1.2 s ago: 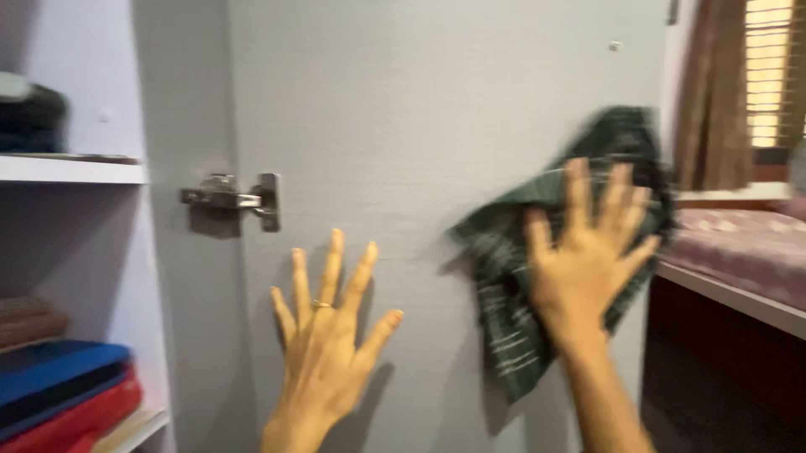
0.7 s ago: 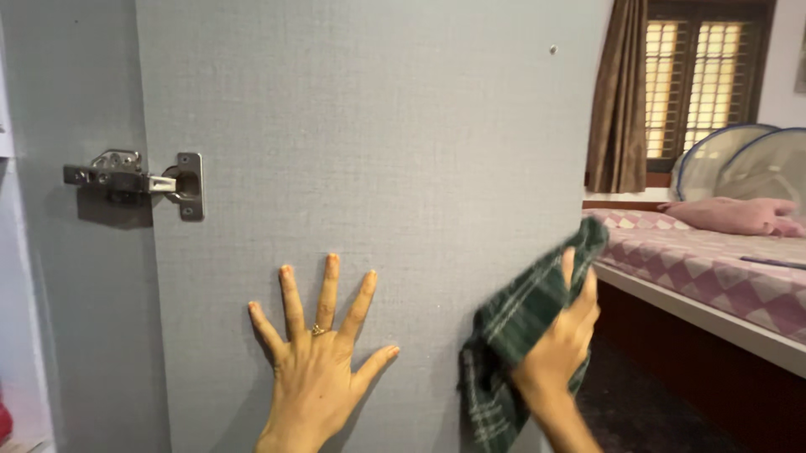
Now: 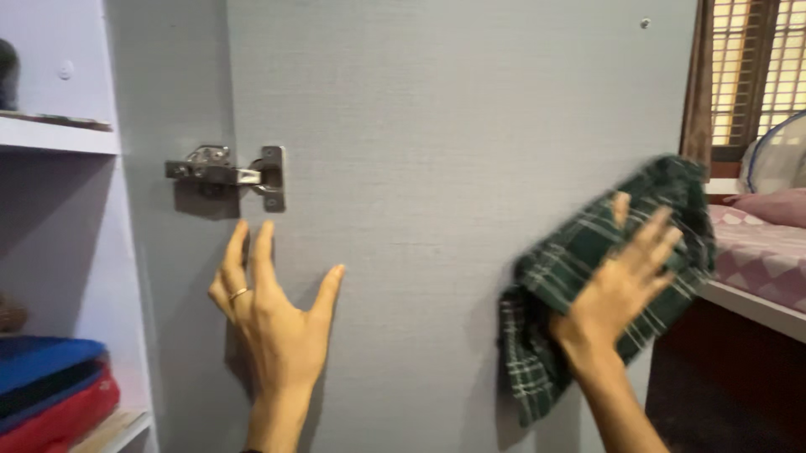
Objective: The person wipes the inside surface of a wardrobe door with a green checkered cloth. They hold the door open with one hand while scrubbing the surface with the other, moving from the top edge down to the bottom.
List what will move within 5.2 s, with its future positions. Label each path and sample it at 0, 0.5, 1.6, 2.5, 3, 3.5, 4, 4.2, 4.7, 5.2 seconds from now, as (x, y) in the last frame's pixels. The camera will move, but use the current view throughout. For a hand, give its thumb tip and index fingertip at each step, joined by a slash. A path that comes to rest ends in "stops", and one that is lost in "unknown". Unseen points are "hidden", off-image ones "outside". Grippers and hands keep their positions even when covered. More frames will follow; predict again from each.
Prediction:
green checkered cloth: (602, 279) (445, 267) (366, 296) (426, 346) (564, 307) (597, 305) (597, 378) (606, 334) (597, 346) (423, 436)
left hand: (339, 274)/(271, 225) (204, 290)/(182, 274) (183, 277)/(182, 273) (253, 275)/(240, 264) (401, 288)/(374, 265) (477, 350)/(447, 278) (484, 383)/(464, 292) (479, 373)/(455, 293) (431, 339)/(390, 271) (299, 321)/(230, 316)
right hand: (542, 262)/(604, 198) (413, 272)/(436, 187) (356, 298)/(302, 254) (403, 350)/(390, 299) (538, 267)/(591, 227) (554, 285)/(596, 234) (562, 363)/(600, 310) (580, 308)/(628, 265) (566, 329)/(610, 280) outside/(362, 399)

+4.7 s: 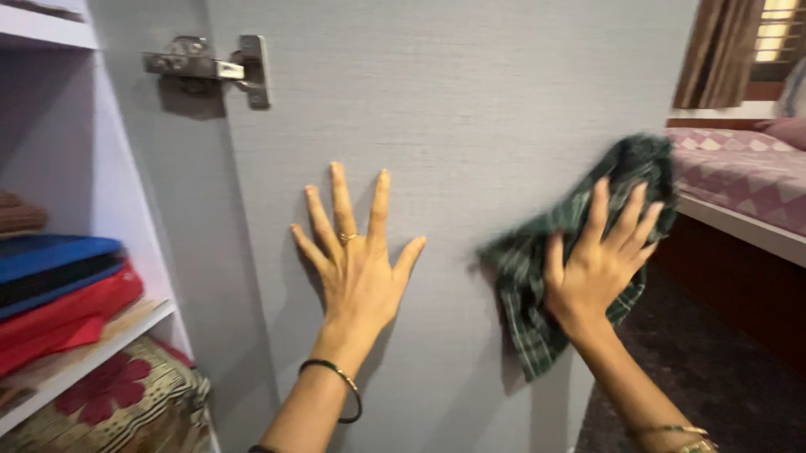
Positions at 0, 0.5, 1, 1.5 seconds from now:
green checkered cloth: (579, 249) (413, 325) (374, 286) (358, 239)
left hand: (419, 240)/(379, 173) (296, 224)/(231, 218) (234, 246)/(256, 282) (214, 251)/(258, 289)
right hand: (552, 235)/(600, 186) (382, 341)/(358, 294) (336, 299)/(328, 242) (318, 248)/(315, 192)

